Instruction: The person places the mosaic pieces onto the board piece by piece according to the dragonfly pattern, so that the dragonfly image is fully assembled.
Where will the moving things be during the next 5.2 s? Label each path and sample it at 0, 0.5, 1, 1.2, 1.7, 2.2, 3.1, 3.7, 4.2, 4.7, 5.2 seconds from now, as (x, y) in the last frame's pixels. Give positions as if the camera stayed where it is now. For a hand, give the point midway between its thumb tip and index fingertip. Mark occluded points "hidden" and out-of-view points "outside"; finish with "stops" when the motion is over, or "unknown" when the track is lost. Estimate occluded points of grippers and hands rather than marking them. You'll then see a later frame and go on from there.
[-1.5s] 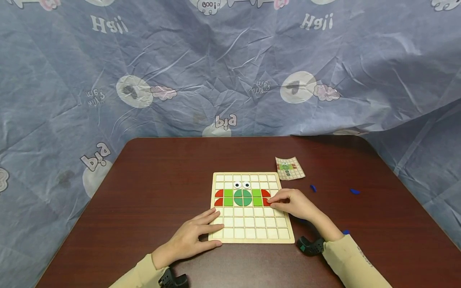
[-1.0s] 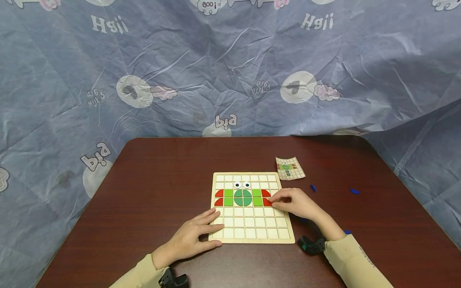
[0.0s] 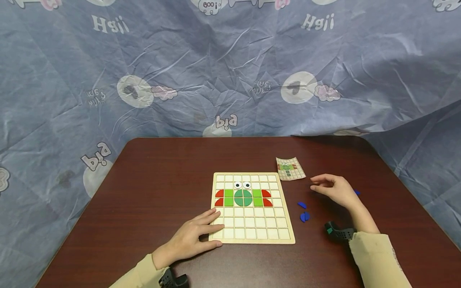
blue semicircle mosaic piece: (313, 187) (313, 187) (309, 184) (299, 181) (269, 187) (244, 196) (242, 211) stops
right hand: (317, 183) (317, 187) (312, 184) (305, 181) (276, 186) (251, 195) (245, 208) (245, 210) (245, 210) (258, 196) (286, 196)

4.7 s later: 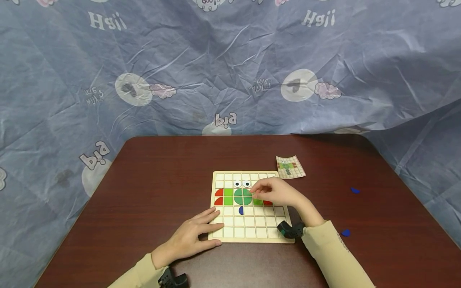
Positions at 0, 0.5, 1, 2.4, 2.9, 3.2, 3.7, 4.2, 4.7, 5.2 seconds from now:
blue semicircle mosaic piece: hidden hidden hidden (296, 195) (284, 190) (271, 193) (253, 204) (247, 210) stops
right hand: (257, 196) (286, 195) (303, 201) (299, 197) (287, 193) (274, 193) (257, 200) (250, 207) stops

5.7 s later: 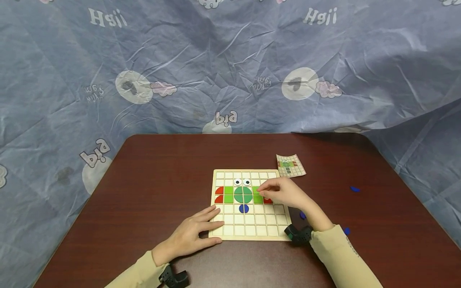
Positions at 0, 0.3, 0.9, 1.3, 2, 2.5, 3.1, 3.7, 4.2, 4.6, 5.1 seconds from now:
blue semicircle mosaic piece: (303, 215) (303, 215) (303, 215) (303, 215) (303, 212) (299, 209) (265, 212) (242, 217) stops
right hand: (264, 194) (280, 195) (302, 210) (305, 214) (306, 213) (302, 211) (270, 215) (246, 220) (246, 221) (245, 221) (248, 219)

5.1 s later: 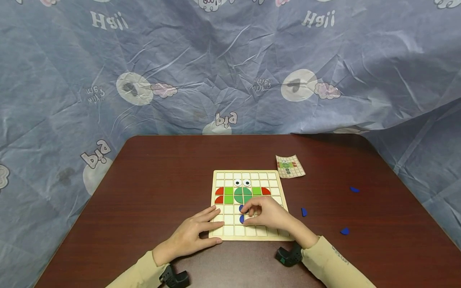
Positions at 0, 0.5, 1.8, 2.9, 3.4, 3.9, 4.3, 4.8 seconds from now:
blue semicircle mosaic piece: (304, 212) hidden (305, 211) (267, 208) (251, 213) (247, 218) stops
right hand: (248, 219) (278, 207) (307, 212) (269, 212) (253, 216) (250, 220) stops

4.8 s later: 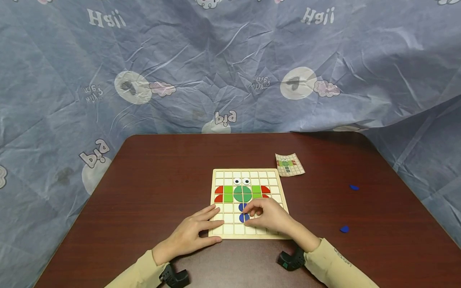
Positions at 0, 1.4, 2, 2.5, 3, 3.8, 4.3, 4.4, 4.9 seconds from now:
blue semicircle mosaic piece: (345, 229) hidden hidden (344, 222) (338, 217) (318, 211) (276, 208) (269, 209) (245, 217)
right hand: (249, 220) (320, 214) (347, 221) (348, 221) (347, 218) (321, 213) (280, 210) (274, 211) (248, 218)

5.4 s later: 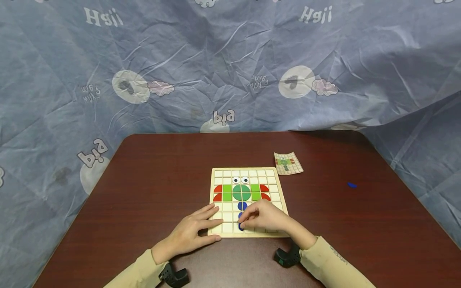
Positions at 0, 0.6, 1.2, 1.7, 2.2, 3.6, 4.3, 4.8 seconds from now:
blue semicircle mosaic piece: (352, 186) (352, 186) (352, 186) (352, 186) hidden (352, 184) (350, 185) (344, 181)
right hand: (245, 227) (245, 228) (249, 221) (292, 180) (341, 169) (356, 183) (356, 183) (350, 180)

